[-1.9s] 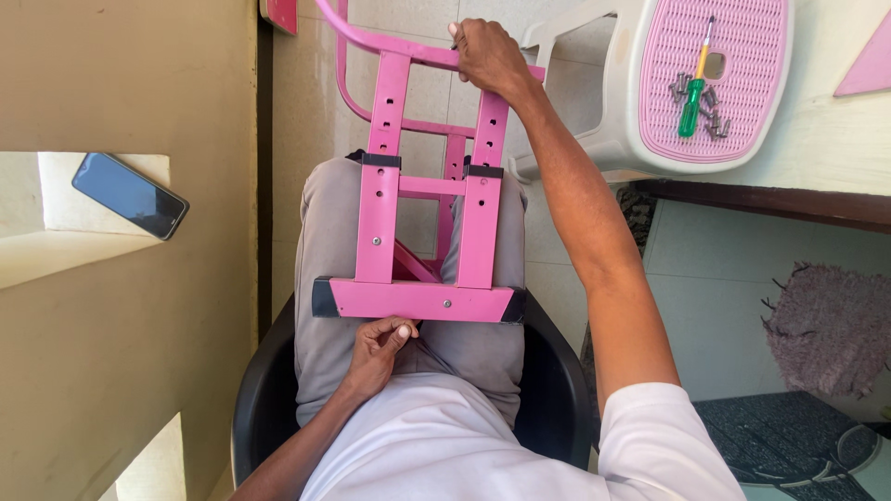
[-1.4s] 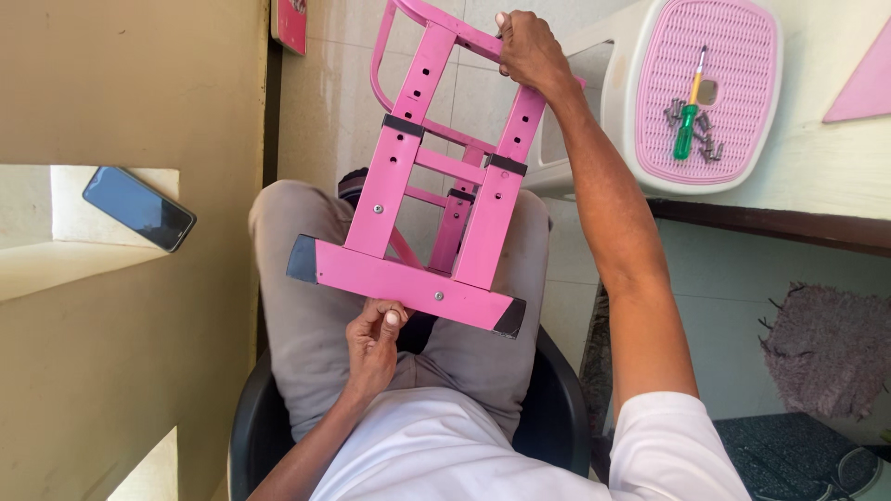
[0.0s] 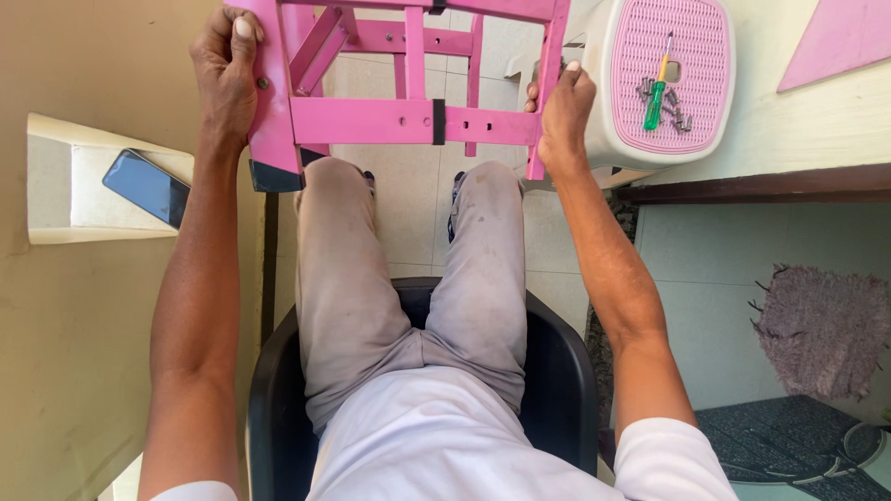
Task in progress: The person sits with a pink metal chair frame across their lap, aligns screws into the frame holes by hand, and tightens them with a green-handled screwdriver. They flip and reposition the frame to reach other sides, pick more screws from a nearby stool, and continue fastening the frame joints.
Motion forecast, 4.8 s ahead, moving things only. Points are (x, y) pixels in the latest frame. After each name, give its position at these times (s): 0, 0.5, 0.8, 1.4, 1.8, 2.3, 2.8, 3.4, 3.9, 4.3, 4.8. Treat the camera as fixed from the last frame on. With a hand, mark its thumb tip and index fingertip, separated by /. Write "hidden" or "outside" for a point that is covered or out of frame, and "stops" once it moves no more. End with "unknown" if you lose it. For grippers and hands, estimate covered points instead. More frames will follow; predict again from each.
pink metal chair frame: (415, 53) (383, 113) (363, 132) (387, 192) (402, 194) (426, 182) (435, 183) (435, 181) (483, 167) (468, 148) (459, 107)
left hand: (243, 19)/(258, 40) (241, 117)/(254, 129) (221, 138)/(234, 155) (259, 151)/(266, 165) (282, 124)/(284, 140) (318, 97)/(317, 114) (327, 116)/(328, 133) (327, 91)/(326, 107) (306, 89)/(316, 99) (290, 163)/(305, 170) (361, 224)/(373, 226)
right hand: (576, 60)/(545, 78) (532, 89)/(510, 104) (522, 114)/(499, 135) (532, 228)/(507, 235) (532, 256)/(506, 255) (545, 252)/(522, 248) (556, 223)/(530, 227) (561, 248)/(535, 245) (683, 240)/(645, 234) (727, 103)/(675, 134) unknown

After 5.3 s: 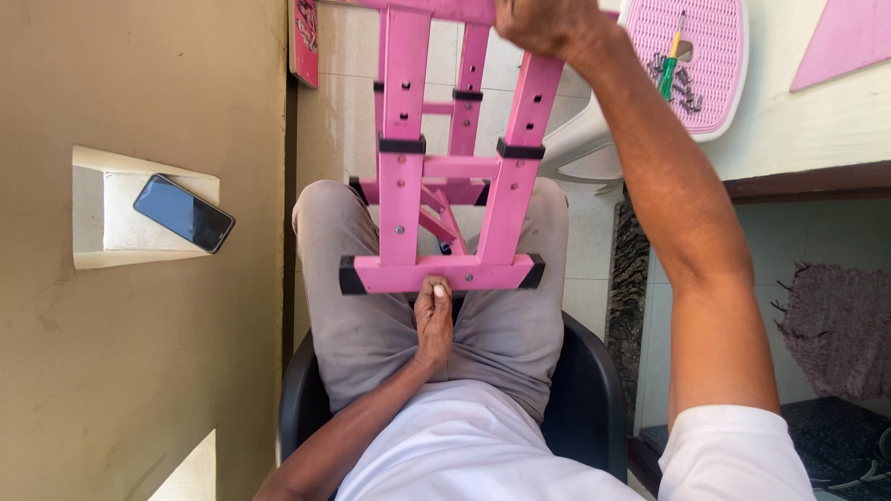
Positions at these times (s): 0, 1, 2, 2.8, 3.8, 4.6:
pink metal chair frame: (459, 167) (441, 200) (433, 195) (427, 190) stops
small silver screw: hidden (432, 65) (414, 87) (411, 68) (493, 72) (495, 71)
left hand: (438, 286)/(446, 296) (430, 321)/(434, 332) (430, 318)/(436, 332) (366, 101)/(379, 108) (374, 86)/(383, 103) (365, 82)/(373, 98)
right hand: outside/(506, 19) (435, 58)/(448, 65) (422, 85)/(427, 90) (427, 63)/(426, 67) (501, 76)/(486, 85) (503, 79)/(489, 80)

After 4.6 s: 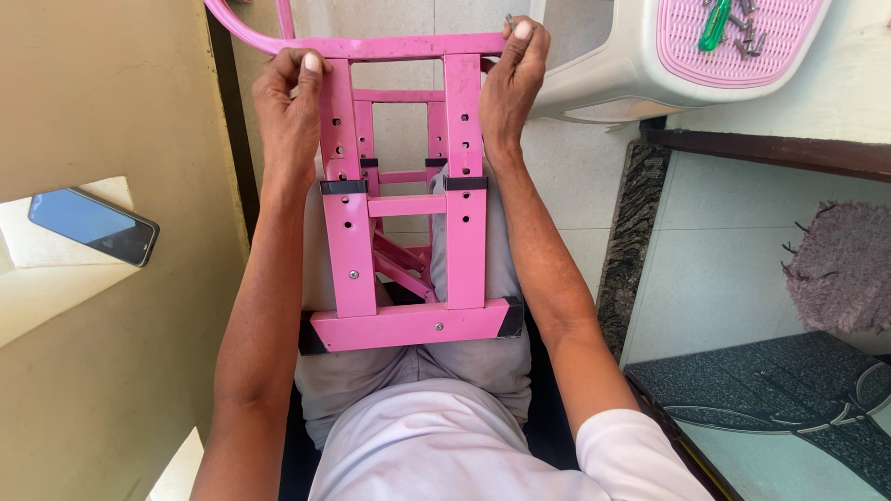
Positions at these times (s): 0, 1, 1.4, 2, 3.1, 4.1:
small silver screw: (508, 21) (458, 93) (458, 97) (460, 95) (462, 149) (451, 215)
left hand: (316, 54)/(331, 75) (331, 109)/(340, 116) (328, 105)/(337, 114) (326, 102)/(335, 109) (404, 221)/(422, 225) (411, 208)/(419, 217)
right hand: (519, 39)/(498, 30) (469, 85)/(447, 104) (467, 88)/(449, 107) (469, 81)/(452, 104) (468, 148)/(472, 133) (450, 224)/(452, 219)

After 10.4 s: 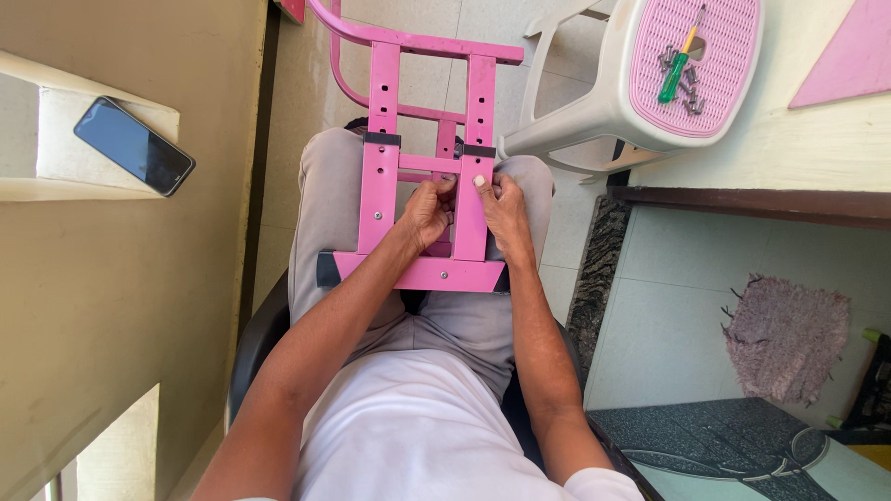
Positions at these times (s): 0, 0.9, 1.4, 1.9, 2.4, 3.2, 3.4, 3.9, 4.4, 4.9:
right hand: (477, 175)/(480, 177) (474, 183)/(478, 176) (473, 183)/(479, 176) (467, 173)/(479, 180) (473, 170)/(486, 181) (470, 178)/(478, 174) (469, 172)/(478, 177) (475, 176)/(479, 169) (531, 138)/(538, 150) (661, 84)/(683, 87)

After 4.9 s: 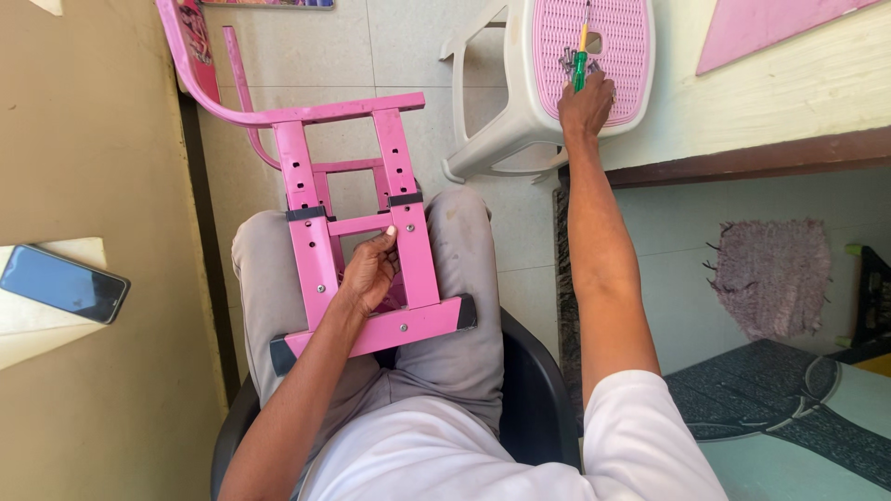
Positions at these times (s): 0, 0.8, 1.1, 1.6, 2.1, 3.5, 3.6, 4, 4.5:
green-handled screwdriver: (581, 56) (500, 178) (393, 246) (391, 248) (382, 259) (378, 252) (380, 254) (395, 242) (386, 245)
small silver screw: (409, 228) (403, 230) (402, 229) (366, 260) (359, 267) (356, 263) (358, 264) (368, 254) (362, 260)
right hand: (569, 85)/(590, 83) (558, 167)/(550, 144) (404, 236)/(418, 204) (402, 240)/(412, 210) (417, 251)/(394, 234) (413, 248)/(395, 229) (424, 245)/(395, 235) (413, 247)/(434, 217) (417, 241)/(405, 219)

